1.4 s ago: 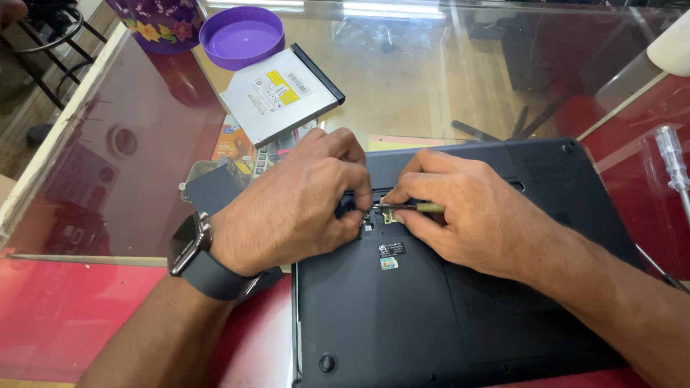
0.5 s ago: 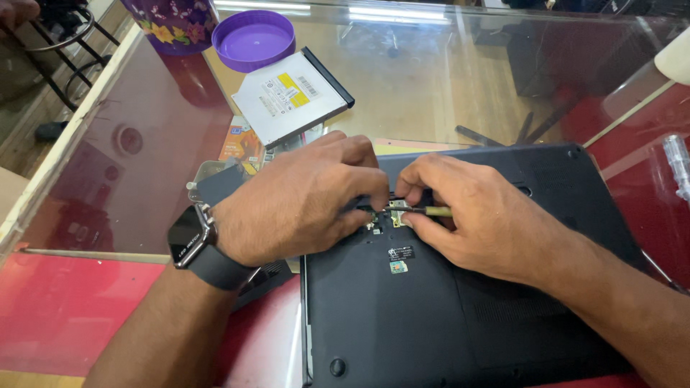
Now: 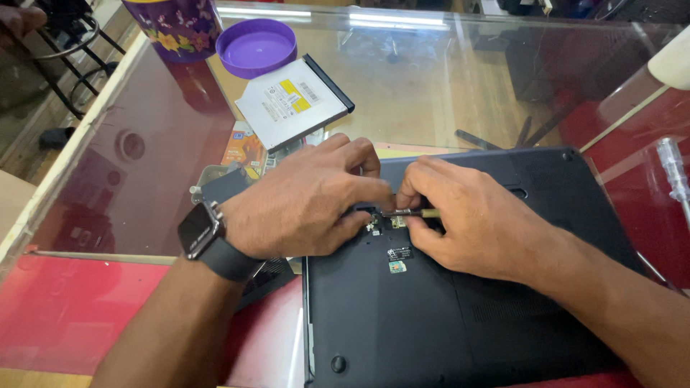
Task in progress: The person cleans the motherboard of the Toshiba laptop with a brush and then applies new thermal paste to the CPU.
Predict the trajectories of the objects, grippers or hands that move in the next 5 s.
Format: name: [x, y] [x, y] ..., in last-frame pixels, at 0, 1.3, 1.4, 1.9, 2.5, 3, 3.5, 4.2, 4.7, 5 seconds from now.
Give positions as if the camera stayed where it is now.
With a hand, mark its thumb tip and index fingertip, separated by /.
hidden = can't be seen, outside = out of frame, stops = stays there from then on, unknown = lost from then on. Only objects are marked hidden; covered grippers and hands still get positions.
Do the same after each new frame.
black plastic access cover: [229, 192] [245, 237] [245, 260] [254, 295] [241, 276] [226, 289] [370, 275] [395, 278] [417, 212] [422, 214]
left hand: [365, 206]/[395, 208] outside/[240, 253] outside/[242, 286] [244, 376]/[258, 315] [251, 359]/[237, 243] [215, 373]/[268, 275] [506, 341]/[422, 253] [367, 312]/[391, 251] [394, 246]/[410, 201] [400, 247]/[413, 212]
right hand: [413, 219]/[410, 212] [582, 183]/[582, 172] [582, 180]/[585, 171] [587, 181]/[585, 170] [586, 184]/[582, 169] [590, 183]/[587, 166] [595, 182]/[592, 165] stops

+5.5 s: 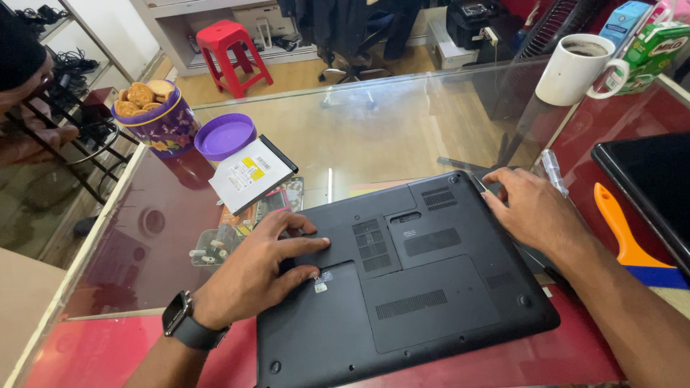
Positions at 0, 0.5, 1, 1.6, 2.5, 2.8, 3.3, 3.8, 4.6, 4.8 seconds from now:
left hand: [318, 271]/[330, 245] [278, 226]/[298, 210] [306, 262]/[307, 239] [305, 267]/[314, 248] [315, 262]/[313, 246] [317, 268]/[313, 233] [317, 271]/[313, 228] [293, 255]/[302, 230] [294, 267]/[291, 242] [296, 269]/[293, 241]
right hand: [486, 196]/[486, 181] [487, 194]/[486, 183] [491, 189]/[494, 179] [498, 166]/[496, 164] [373, 249]/[357, 212] [380, 256]/[360, 213] [388, 264]/[362, 212] [390, 263]/[364, 215] stops

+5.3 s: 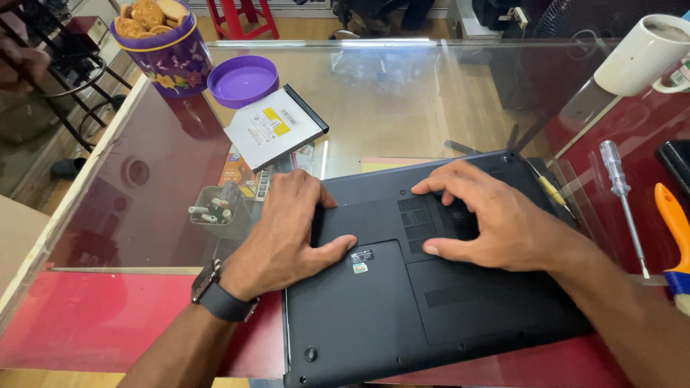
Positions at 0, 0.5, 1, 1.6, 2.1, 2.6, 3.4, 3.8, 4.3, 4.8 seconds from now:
left hand: [352, 240]/[329, 210] [361, 237]/[327, 210] [358, 238]/[327, 201] [354, 241]/[346, 203] [352, 242]/[347, 210] [351, 246]/[345, 213] [361, 248]/[314, 220] [361, 253]/[339, 210] [356, 251]/[342, 205] [357, 250]/[347, 212]
right hand: [431, 249]/[414, 196] [418, 249]/[413, 196] [417, 251]/[413, 191] [432, 252]/[417, 188] [435, 258]/[416, 197] [425, 260]/[412, 194] [420, 259]/[415, 195] [421, 261]/[415, 198] [423, 266]/[415, 195] [431, 225]/[409, 198]

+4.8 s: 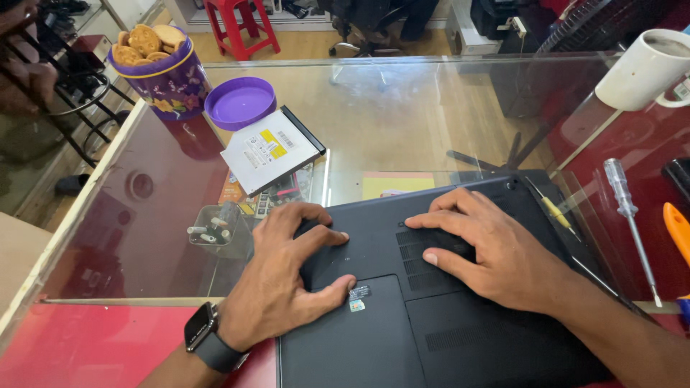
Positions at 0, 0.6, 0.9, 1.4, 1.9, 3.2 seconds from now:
black upside-down laptop: [442, 300] [442, 300] [442, 300] [432, 300] [415, 303] [422, 304]
black plastic access cover: [377, 257] [377, 256] [373, 276] stops
long black-handled screwdriver: [599, 282] [599, 282] [599, 282] [599, 282] [583, 253] [673, 288]
left hand: [353, 281]/[343, 240] [357, 275]/[356, 241] [361, 278]/[360, 231] [356, 302]/[343, 246] [372, 283]/[320, 264] [383, 284]/[339, 248]
right hand: [430, 253]/[407, 224] [427, 256]/[407, 222] [440, 253]/[419, 206] outside/[527, 348] [588, 267]/[581, 233] outside/[675, 327]

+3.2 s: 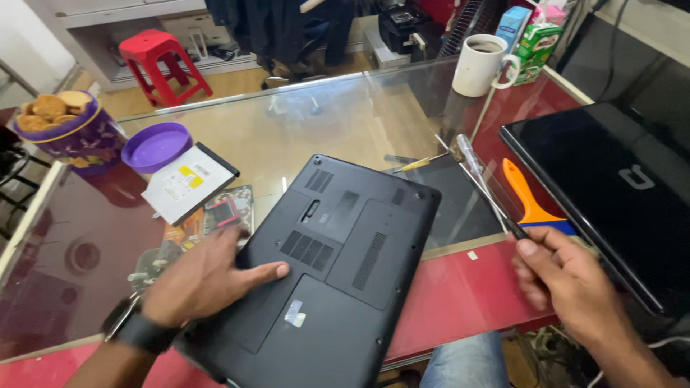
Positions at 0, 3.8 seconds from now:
small yellow screwdriver: [415, 164] [261, 191]
long black-handled screwdriver: [505, 219] [302, 173]
left hand: [286, 267]/[252, 249] [351, 360]/[368, 351]
right hand: [523, 245]/[511, 247] [327, 176]/[307, 181]

